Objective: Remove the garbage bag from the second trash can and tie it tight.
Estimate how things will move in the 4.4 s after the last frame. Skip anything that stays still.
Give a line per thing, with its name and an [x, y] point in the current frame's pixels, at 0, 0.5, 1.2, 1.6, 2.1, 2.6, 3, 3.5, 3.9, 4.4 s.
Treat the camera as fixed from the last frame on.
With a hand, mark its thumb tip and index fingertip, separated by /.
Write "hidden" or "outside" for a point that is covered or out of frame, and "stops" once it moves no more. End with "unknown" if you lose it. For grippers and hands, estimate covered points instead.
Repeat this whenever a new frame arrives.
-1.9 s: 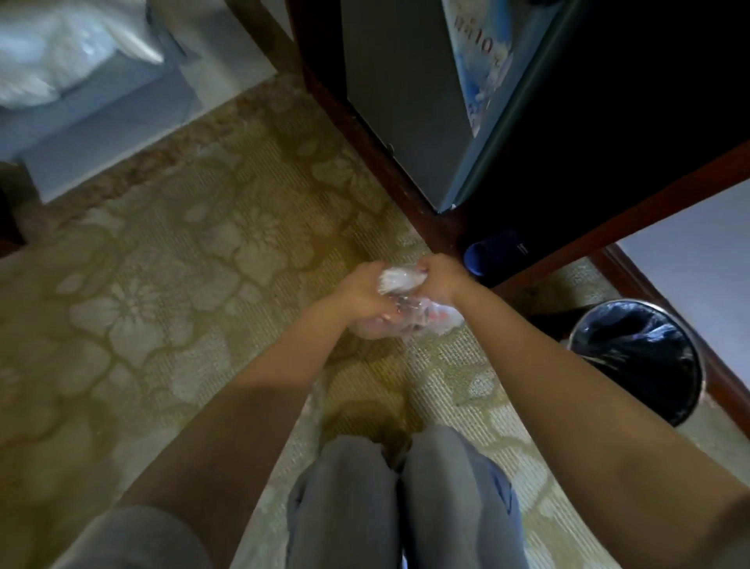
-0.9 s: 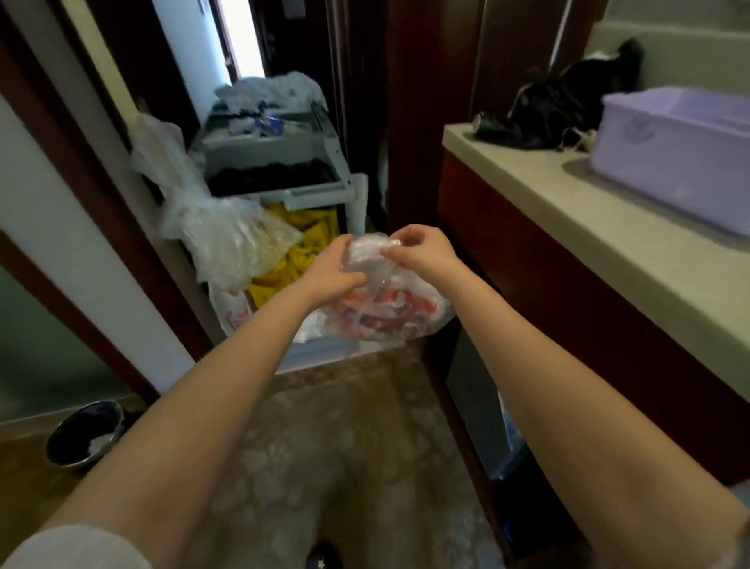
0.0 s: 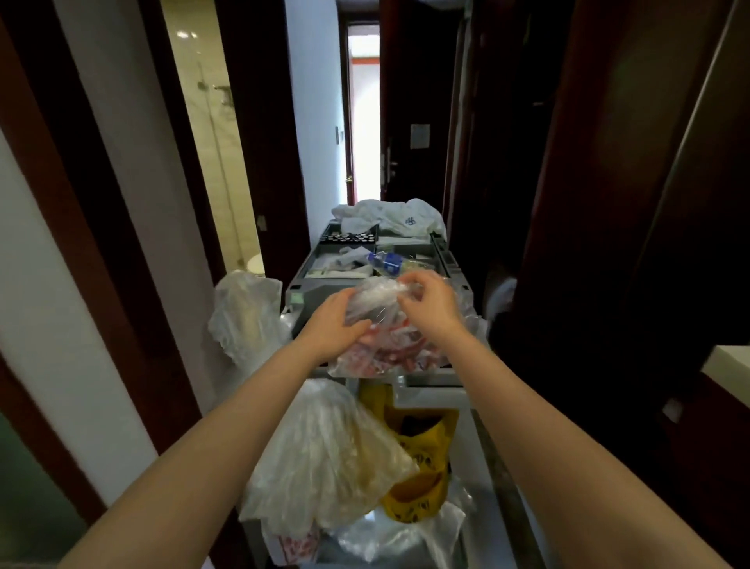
clear garbage bag with red waste: [387, 332] [401, 316] [405, 349] hidden hidden hidden hidden hidden hidden hidden
left hand: [369, 320]/[356, 290] [386, 318]/[377, 309] [345, 301]/[342, 298] [180, 377]/[186, 370] outside outside outside outside outside outside
right hand: [400, 294]/[398, 280] [409, 302]/[405, 298] [363, 297]/[359, 297] [237, 348]/[228, 347] outside outside outside outside outside outside

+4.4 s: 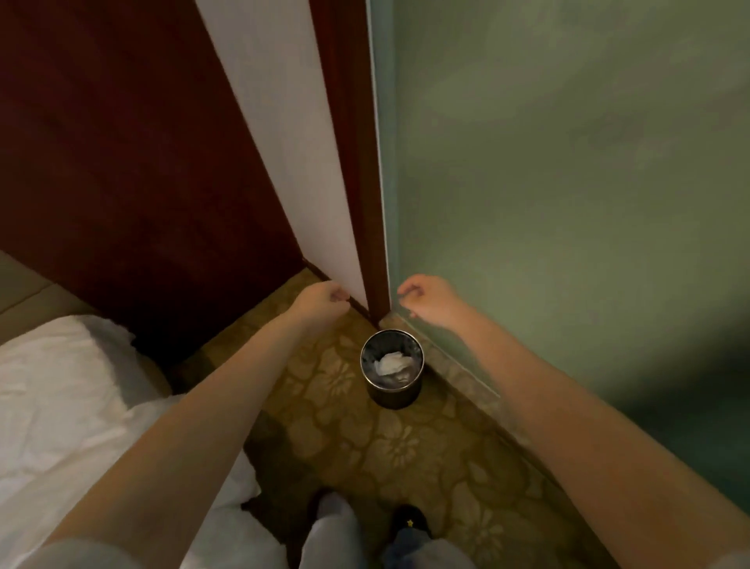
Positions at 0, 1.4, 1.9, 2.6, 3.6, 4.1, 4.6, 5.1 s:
black trash can sleeve with silver rim: [393, 367] [393, 367] [393, 367] [393, 363] [393, 341] [356, 312] [323, 311] [328, 322]
left hand: [346, 302]/[346, 297] [339, 350]/[345, 345] [326, 349]/[332, 342] [369, 352]/[373, 340] [359, 328]/[368, 316] [318, 302]/[322, 283] [291, 303]/[294, 290] [312, 330]/[303, 318]
right hand: [401, 302]/[394, 300] [375, 373]/[381, 366] [360, 373]/[368, 364] [410, 370]/[422, 367] [416, 356]/[424, 345] [380, 328]/[390, 314] [344, 322]/[352, 311] [346, 332]/[355, 324]

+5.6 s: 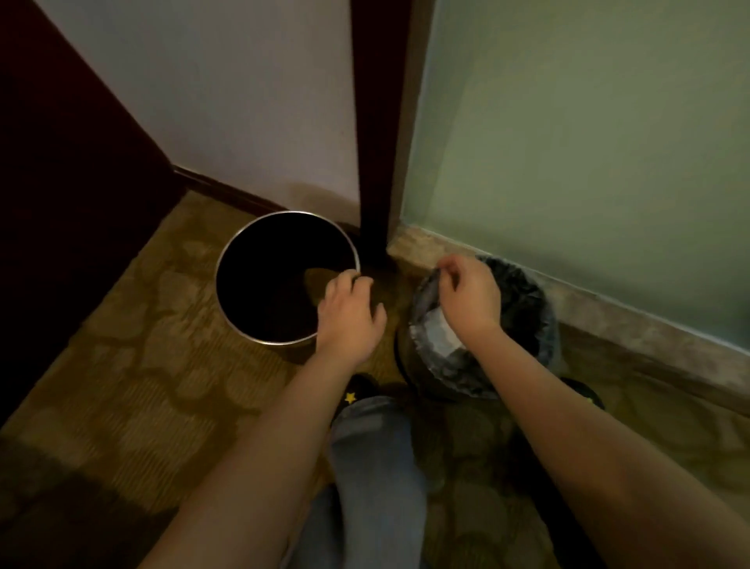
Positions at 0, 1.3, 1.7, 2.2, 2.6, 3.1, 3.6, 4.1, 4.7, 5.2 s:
clear garbage bag with white tissues: [483, 330] [479, 339] [471, 340] [496, 344] [503, 364] [501, 363] [519, 360] [495, 339] [506, 331] [508, 318]
left hand: [381, 300]/[368, 274] [458, 329]/[447, 342] [429, 307]/[406, 296] [481, 300]/[473, 323] [503, 298]/[481, 309] [467, 318]/[463, 343] [461, 350]/[459, 358] [466, 402]/[447, 373] [472, 380]/[471, 389] [517, 317]/[515, 301]
right hand: [445, 271]/[439, 263] [521, 359]/[528, 359] [531, 316]/[537, 303] [535, 315]/[535, 273] [538, 316]/[533, 306] [534, 371]/[558, 313] [590, 313]/[603, 310] [558, 383]/[555, 383] [580, 345]/[593, 317] [531, 377]/[532, 381]

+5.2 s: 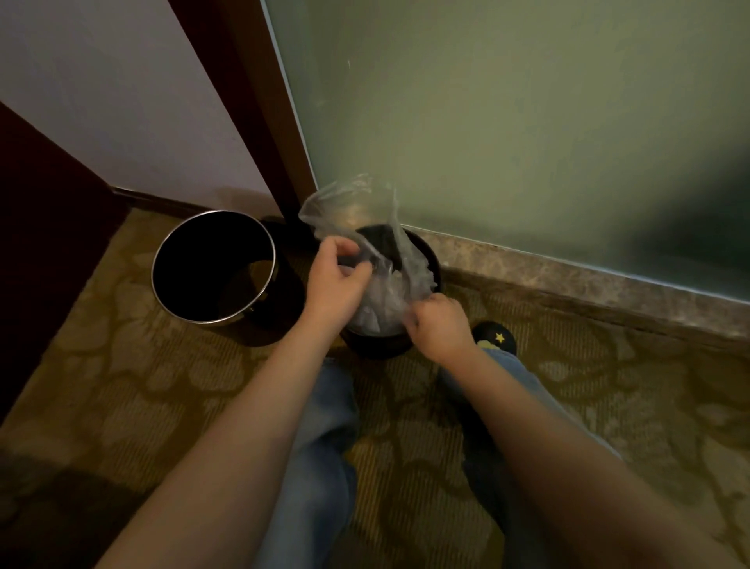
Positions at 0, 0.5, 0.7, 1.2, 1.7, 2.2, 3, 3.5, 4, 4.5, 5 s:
clear garbage bag with white tissues: [377, 267] [386, 271] [390, 273] [391, 280] [390, 276] [394, 294] [388, 298] [398, 293] [385, 286] [377, 288] [378, 289]
left hand: [367, 262]/[362, 250] [390, 286]/[411, 228] [389, 292]/[395, 254] [363, 300]/[303, 252] [338, 273]/[340, 282] [376, 257]/[376, 259] [385, 261]/[383, 267] [406, 312]/[393, 233] [402, 273]/[392, 250] [321, 261]/[323, 268] [350, 247]/[359, 248]
right hand: [406, 312]/[412, 316] [427, 298]/[417, 297] [432, 308]/[420, 307] [417, 294]/[455, 248] [424, 285]/[451, 237] [407, 281]/[405, 261] [375, 304]/[374, 257] [394, 277]/[378, 259] [416, 283]/[424, 284] [417, 264]/[427, 267] [398, 278]/[404, 281]

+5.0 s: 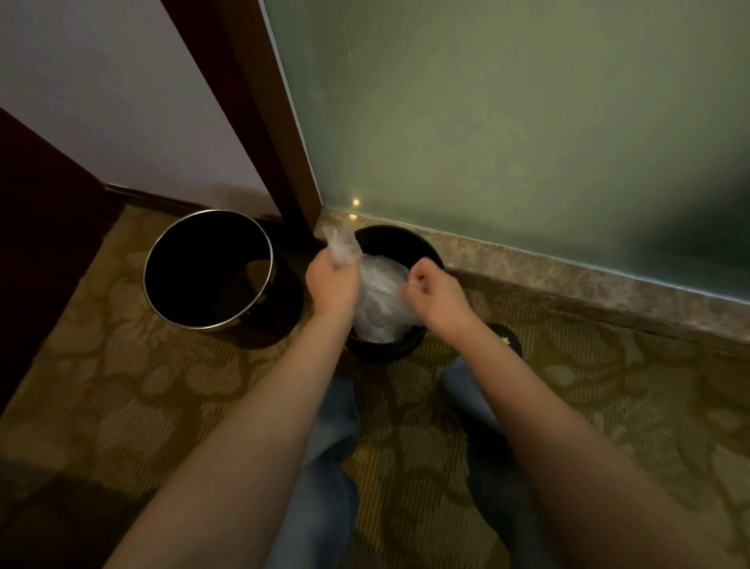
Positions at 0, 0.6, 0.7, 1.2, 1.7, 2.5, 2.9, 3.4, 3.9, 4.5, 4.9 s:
clear garbage bag with white tissues: [381, 296] [403, 300] [405, 298] [395, 297] [406, 296] [387, 297] [379, 297] [397, 297] [404, 298] [388, 298] [383, 305]
left hand: [351, 251]/[360, 253] [392, 273]/[387, 272] [397, 282]/[388, 267] [376, 271]/[382, 255] [425, 303]/[408, 261] [364, 297]/[352, 280] [363, 263]/[364, 243] [419, 289]/[410, 249] [429, 268]/[431, 274] [420, 282]/[411, 292] [419, 279]/[415, 289]
right hand: [402, 284]/[409, 288] [394, 264]/[398, 262] [412, 256]/[413, 262] [439, 251]/[423, 261] [431, 237]/[435, 256] [426, 241]/[420, 262] [410, 310]/[416, 315] [413, 251]/[417, 254] [436, 222]/[425, 209] [429, 254]/[428, 239] [415, 287]/[404, 272]

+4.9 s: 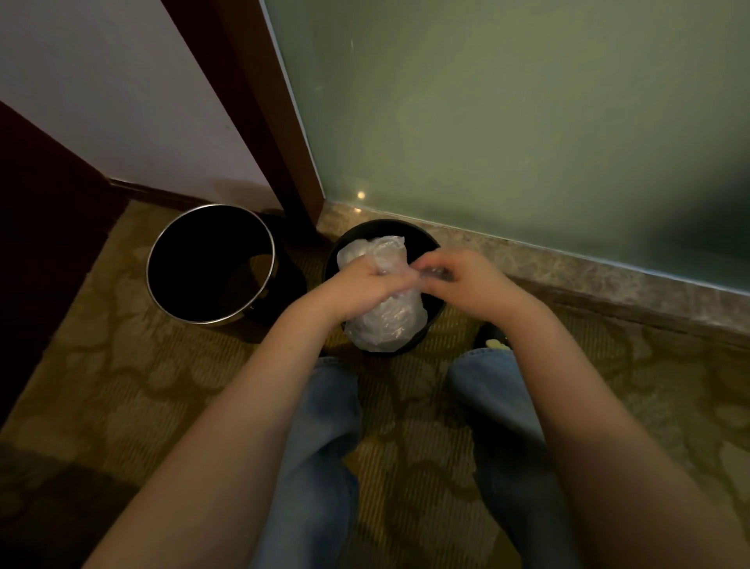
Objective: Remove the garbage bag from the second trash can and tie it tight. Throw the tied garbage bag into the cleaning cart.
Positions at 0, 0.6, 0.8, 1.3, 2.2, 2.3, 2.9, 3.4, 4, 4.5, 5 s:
clear garbage bag with white tissues: [384, 300] [390, 298] [389, 293] [393, 292] [407, 295] [410, 292] [404, 293] [380, 282] [384, 286] [131, 366] [33, 450]
left hand: [421, 274]/[417, 284] [394, 238]/[402, 241] [378, 239]/[396, 246] [408, 277]/[410, 266] [404, 267]/[414, 241] [411, 271]/[427, 249] [398, 265]/[391, 265] [316, 267]/[309, 277] [313, 252]/[308, 265] outside outside
right hand: [416, 283]/[405, 267] [423, 255]/[407, 259] [407, 265]/[404, 278] [406, 283]/[400, 247] [428, 269]/[419, 248] [445, 253]/[428, 206] [430, 250]/[426, 249] [460, 258]/[459, 262] [457, 249]/[452, 256] [216, 238]/[193, 261] [104, 365]/[91, 378]

